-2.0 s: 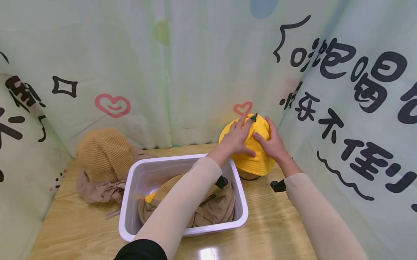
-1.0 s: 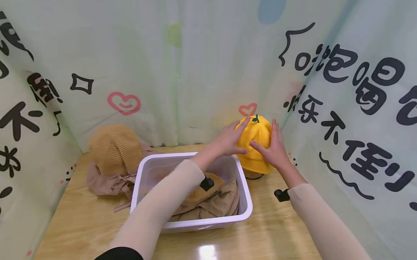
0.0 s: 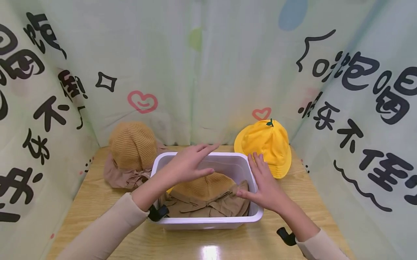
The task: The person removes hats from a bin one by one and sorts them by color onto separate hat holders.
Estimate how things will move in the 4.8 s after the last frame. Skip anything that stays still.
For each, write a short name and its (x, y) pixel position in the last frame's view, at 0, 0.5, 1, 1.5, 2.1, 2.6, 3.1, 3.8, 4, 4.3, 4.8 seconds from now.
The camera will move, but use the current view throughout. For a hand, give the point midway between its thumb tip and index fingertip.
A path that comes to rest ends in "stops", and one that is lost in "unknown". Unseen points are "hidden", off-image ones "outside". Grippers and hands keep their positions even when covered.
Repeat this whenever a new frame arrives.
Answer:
tan straw hat with brown fabric brim: (206, 194) (206, 194) (206, 194) (206, 194) (206, 194) (207, 193) (207, 191) (207, 186) (205, 185) (205, 185) (203, 182)
left hand: (223, 157) (214, 168) (207, 172) (198, 179) (201, 179) (205, 176) (200, 177) (202, 170) (204, 169) (204, 168) (200, 161)
right hand: (247, 172) (243, 187) (242, 191) (242, 191) unknown

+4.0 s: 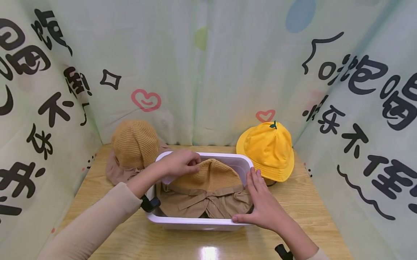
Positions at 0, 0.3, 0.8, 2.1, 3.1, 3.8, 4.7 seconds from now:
tan straw hat with brown fabric brim: (206, 186) (206, 185) (203, 182) (168, 148) (163, 153) (169, 160) (176, 162)
left hand: (205, 169) (205, 168) (201, 161) (154, 123) (149, 124) (161, 127) (170, 129)
right hand: (245, 192) (245, 192) (246, 192) (245, 192) (211, 146) (191, 140) (197, 146)

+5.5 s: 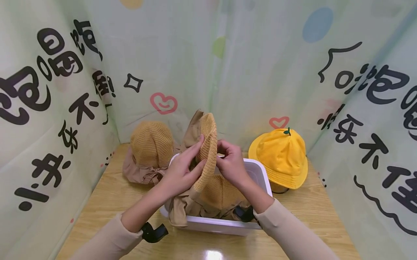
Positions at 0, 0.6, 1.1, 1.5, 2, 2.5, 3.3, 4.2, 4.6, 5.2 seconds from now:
tan straw hat with brown fabric brim: (204, 159) (196, 159) (189, 151) (177, 143) (166, 139) (160, 135) (151, 135) (149, 137) stops
left hand: (210, 148) (204, 150) (185, 139) (170, 127) (157, 120) (150, 117) (140, 116) (138, 118) (139, 119) (136, 122)
right hand: (213, 151) (211, 150) (214, 138) (211, 133) (201, 129) (196, 128) (185, 129) (182, 132) (181, 132) (179, 133)

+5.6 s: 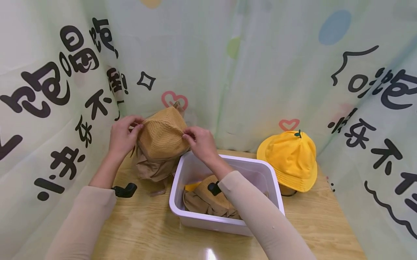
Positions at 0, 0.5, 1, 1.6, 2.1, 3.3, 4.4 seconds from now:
left hand: (150, 122) (149, 123) (156, 121) (176, 130) stops
right hand: (189, 134) (188, 133) (185, 131) (180, 122) (180, 123) (181, 125) (180, 127)

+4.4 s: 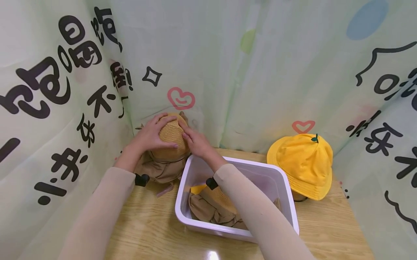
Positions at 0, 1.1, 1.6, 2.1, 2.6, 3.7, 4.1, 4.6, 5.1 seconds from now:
left hand: (183, 131) (181, 135) (178, 136) (180, 135) (181, 135) (211, 167) (219, 177) (231, 183) (242, 181)
right hand: (187, 127) (186, 130) (180, 132) (180, 132) (186, 134) (246, 156) (265, 177) (274, 197) (274, 204)

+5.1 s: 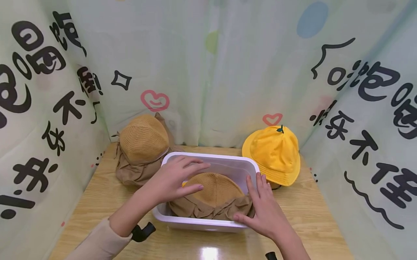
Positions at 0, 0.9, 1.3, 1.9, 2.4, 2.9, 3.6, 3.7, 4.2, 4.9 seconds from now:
left hand: (213, 174) (226, 163) (222, 162) (224, 165) (225, 171) (226, 178) (227, 178) (223, 180) (217, 182) (214, 179)

